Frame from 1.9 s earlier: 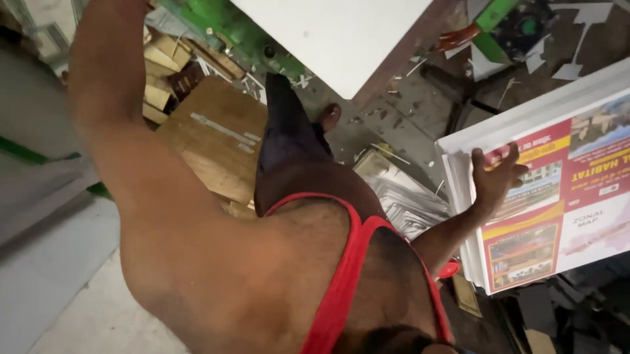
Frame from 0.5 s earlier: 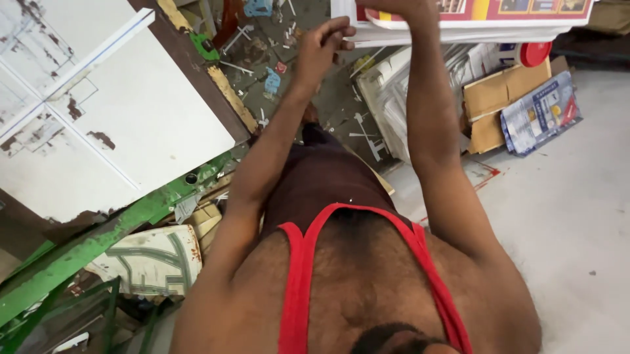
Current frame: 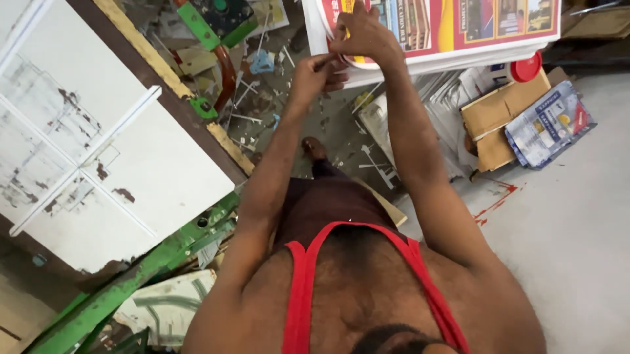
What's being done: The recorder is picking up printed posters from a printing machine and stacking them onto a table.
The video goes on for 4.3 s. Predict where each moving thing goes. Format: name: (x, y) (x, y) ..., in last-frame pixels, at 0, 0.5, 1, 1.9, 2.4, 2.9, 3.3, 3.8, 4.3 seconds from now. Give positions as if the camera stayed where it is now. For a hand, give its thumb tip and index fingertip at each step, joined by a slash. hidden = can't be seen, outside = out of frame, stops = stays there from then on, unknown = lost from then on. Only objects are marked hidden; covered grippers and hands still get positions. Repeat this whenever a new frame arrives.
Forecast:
red and yellow printed poster: (448, 29) outside outside outside outside (243, 38) (89, 108) (72, 132) (89, 109)
left hand: (331, 62)/(340, 56) (338, 73)/(346, 61) (338, 42)/(347, 50) (340, 36)/(345, 31) (288, 40)/(279, 25) (84, 160)/(65, 129) (53, 226)/(34, 212) (52, 232)/(43, 233) (63, 223)/(27, 237)
right hand: (334, 46)/(343, 33) (325, 42)/(337, 31) (337, 39)/(347, 24) (341, 25)/(347, 9) (481, 53)/(489, 46) (412, 94)/(421, 80) (276, 55)/(266, 30) (195, 70)/(178, 35) (240, 6)/outside

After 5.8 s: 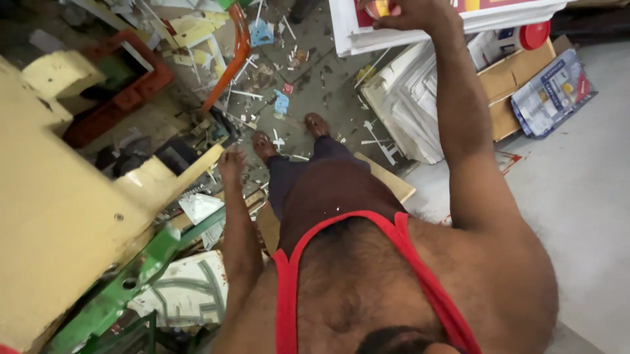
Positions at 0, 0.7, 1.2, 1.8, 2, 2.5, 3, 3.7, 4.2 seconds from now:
red and yellow printed poster: (472, 6) (443, 12) (449, 10) (458, 6) (461, 9) (455, 9) (455, 6) outside (299, 31)
left hand: (234, 149)/(237, 150) (310, 79)/(315, 73) (332, 79)/(337, 73) (340, 50)/(340, 32) (340, 38)/(336, 26) (339, 36)/(337, 28) (340, 37)/(329, 25) outside (60, 49)/(52, 44)
right hand: (374, 27)/(368, 5) (351, 36)/(342, 18) (346, 50)/(339, 24) (349, 38)/(344, 19) (351, 31)/(345, 18) (350, 38)/(338, 21) (350, 42)/(340, 25) (405, 82)/(415, 67) (437, 88)/(428, 81)

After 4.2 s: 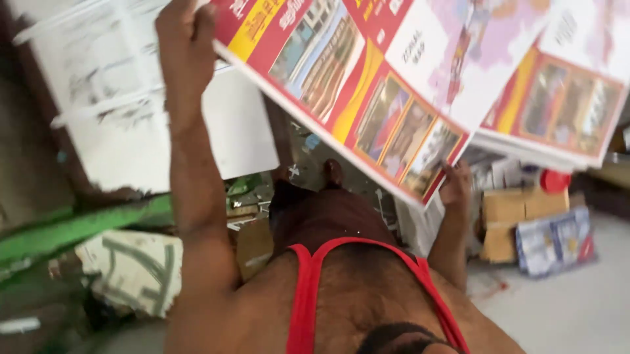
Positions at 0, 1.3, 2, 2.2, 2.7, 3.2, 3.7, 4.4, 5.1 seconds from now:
red and yellow printed poster: (384, 69) (180, 76) (121, 75) stops
red and yellow printed poster: (563, 87) (563, 87) (563, 87) (563, 87) (563, 87) (529, 103) (526, 96) (542, 103) (446, 98)
left hand: (206, 3)/outside (69, 167)/(49, 165) (129, 184)/(95, 186) (123, 250)/(100, 269) (245, 155)/(258, 152) (343, 100)/(351, 96) (375, 90)/(381, 94) (412, 80)/(415, 76) (297, 113)/(299, 97)
right hand: (456, 163)/(450, 154) (318, 25)/outside (348, 39)/(352, 14) (398, 73)/(416, 56) (401, 85)/(409, 83) (391, 89)/(398, 79) (382, 86)/(390, 82) (430, 67)/(431, 62) (500, 176)/(502, 181)

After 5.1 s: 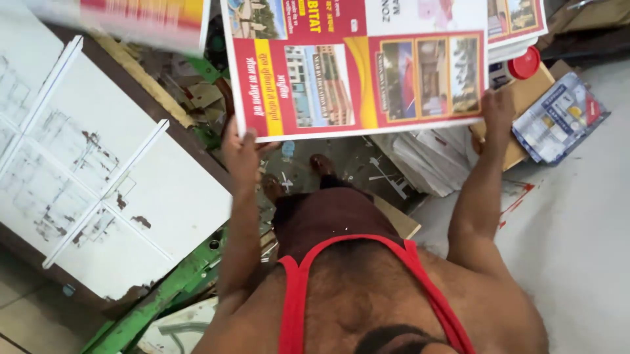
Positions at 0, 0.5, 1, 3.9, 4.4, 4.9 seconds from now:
red and yellow printed poster: (356, 59) (223, 109) (84, 190) hidden hidden hidden
red and yellow printed poster: (514, 20) (514, 20) (514, 20) (439, 73) (425, 69) (430, 68)
left hand: (252, 126)/(249, 110) (129, 190)/(109, 171) (107, 263)/(89, 261) (284, 158)/(289, 154) (301, 139)/(307, 136) (318, 115)/(321, 106)
right hand: (488, 92)/(493, 97) (407, 96)/(409, 87) (228, 90)/(222, 51) (339, 87)/(349, 84) (330, 103)/(331, 86) (328, 103)/(314, 83)

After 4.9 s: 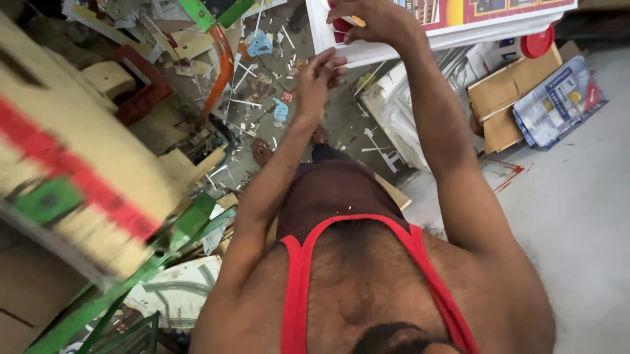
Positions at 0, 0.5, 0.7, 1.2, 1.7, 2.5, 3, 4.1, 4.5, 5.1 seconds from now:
red and yellow printed poster: (458, 14) (461, 7) outside outside outside outside outside (265, 10) (120, 104) (93, 133)
left hand: (331, 61)/(335, 51) (334, 68)/(338, 59) (338, 49)/(338, 34) (339, 14)/(351, 17) (335, 13)/(343, 13) (280, 17)/outside (222, 52)/(217, 19) (62, 92)/(57, 63) (70, 229)/(54, 218) (78, 236)/(70, 238)
right hand: (345, 45)/(331, 19) (345, 35)/(332, 14) (350, 24)/outside (359, 30)/outside (358, 12)/(354, 7) (518, 39)/(535, 29) (500, 63)/(497, 66) (429, 62)/(433, 48) (284, 37)/outside (184, 45)/(167, 10)

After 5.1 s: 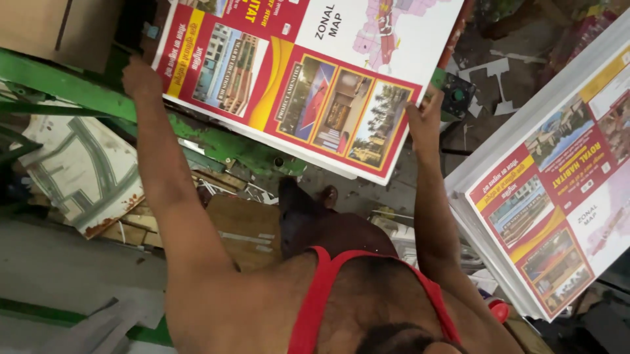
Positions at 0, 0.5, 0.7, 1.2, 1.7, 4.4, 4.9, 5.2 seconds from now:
red and yellow printed poster: (310, 69) (311, 72) (307, 70) (325, 69) (325, 69) (325, 69) (325, 69) hidden
red and yellow printed poster: (566, 192) (566, 192) (566, 192) (566, 192) (566, 192) (478, 288) (478, 283) (477, 277)
left hand: (148, 71)/(140, 64) (157, 88)/(148, 81) (167, 94)/(152, 91) (234, 108)/(210, 91) (245, 136)/(228, 115) (405, 215)/(410, 210) (408, 212)/(412, 209) (407, 209)/(410, 207)
right hand: (409, 104)/(425, 84) (418, 115)/(436, 89) (444, 113)/(456, 99) (434, 133)/(458, 114) (439, 125)/(460, 113) unknown

